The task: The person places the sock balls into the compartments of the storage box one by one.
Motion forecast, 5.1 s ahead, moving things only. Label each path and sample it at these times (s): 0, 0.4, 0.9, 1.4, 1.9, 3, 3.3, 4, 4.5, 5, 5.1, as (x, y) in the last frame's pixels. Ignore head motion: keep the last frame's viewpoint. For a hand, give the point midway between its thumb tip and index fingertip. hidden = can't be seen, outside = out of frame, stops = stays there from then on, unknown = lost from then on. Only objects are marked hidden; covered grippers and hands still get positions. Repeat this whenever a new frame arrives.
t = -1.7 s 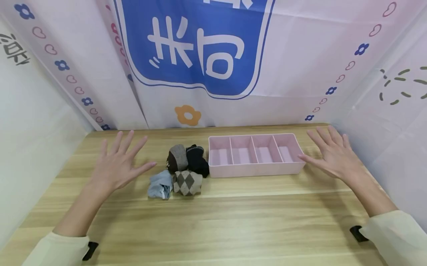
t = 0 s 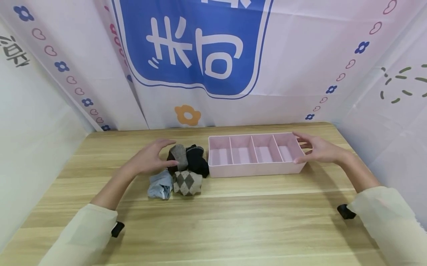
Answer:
gray and brown sock ball: (177, 157) (178, 157) (177, 157) (175, 157) (176, 152) (193, 143) (200, 142) (216, 142) (227, 143) (236, 144) (238, 145)
left hand: (172, 151) (174, 154) (175, 155) (173, 154) (173, 149) (188, 141) (194, 139) (211, 139) (222, 140) (231, 140) (234, 141)

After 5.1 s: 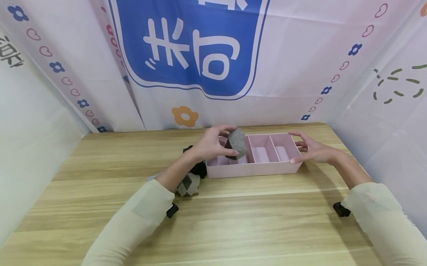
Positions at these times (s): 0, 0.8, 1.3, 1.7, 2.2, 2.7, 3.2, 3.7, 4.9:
gray and brown sock ball: (236, 145) (251, 146) (259, 145) (265, 146) (274, 142) (284, 142) (287, 145) (288, 149) (283, 152)
left hand: (232, 141) (247, 143) (255, 142) (261, 143) (270, 138) (281, 138) (284, 142) (284, 151) (247, 134)

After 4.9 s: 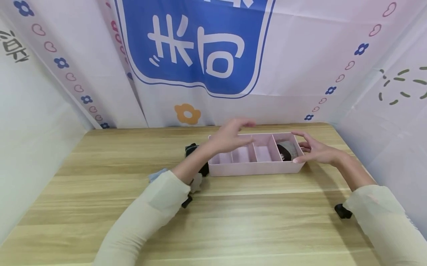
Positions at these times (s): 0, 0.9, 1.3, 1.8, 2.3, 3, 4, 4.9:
black sock ball: (198, 161) (198, 161) (198, 161) (198, 161) (197, 160) (196, 160) (196, 159) (196, 149)
left hand: (251, 133) (191, 137) (177, 144) (178, 154) (190, 154) (190, 155) (190, 154) (187, 145)

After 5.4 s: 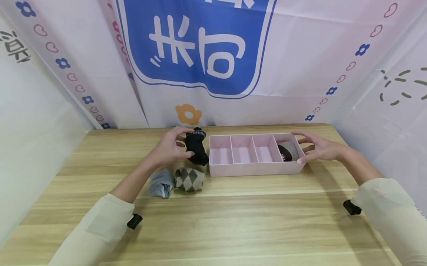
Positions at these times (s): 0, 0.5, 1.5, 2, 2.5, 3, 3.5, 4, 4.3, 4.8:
black sock ball: (196, 146) (204, 143) (219, 140) (232, 139) (244, 141) (254, 143) (261, 143) (265, 145) (265, 145) (265, 150)
left hand: (189, 142) (195, 139) (210, 135) (222, 134) (236, 136) (246, 137) (254, 137) (257, 138) (259, 139) (259, 149)

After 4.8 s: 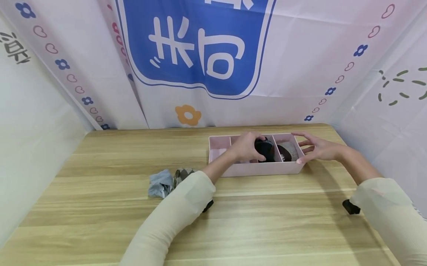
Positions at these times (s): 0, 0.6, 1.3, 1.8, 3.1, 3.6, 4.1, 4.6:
left hand: (259, 149) (258, 151) (249, 146) (220, 144) (161, 176) (158, 183) (154, 184) (154, 178)

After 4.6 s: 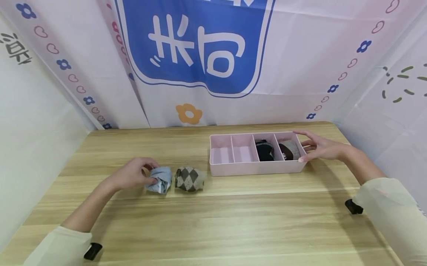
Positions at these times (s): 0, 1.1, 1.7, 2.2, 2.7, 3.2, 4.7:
light blue sock ball: (159, 180) (166, 162) (180, 157) (194, 154) (200, 156) (213, 150) (245, 146)
left hand: (155, 178) (158, 160) (172, 156) (185, 152) (192, 153) (205, 147) (239, 143)

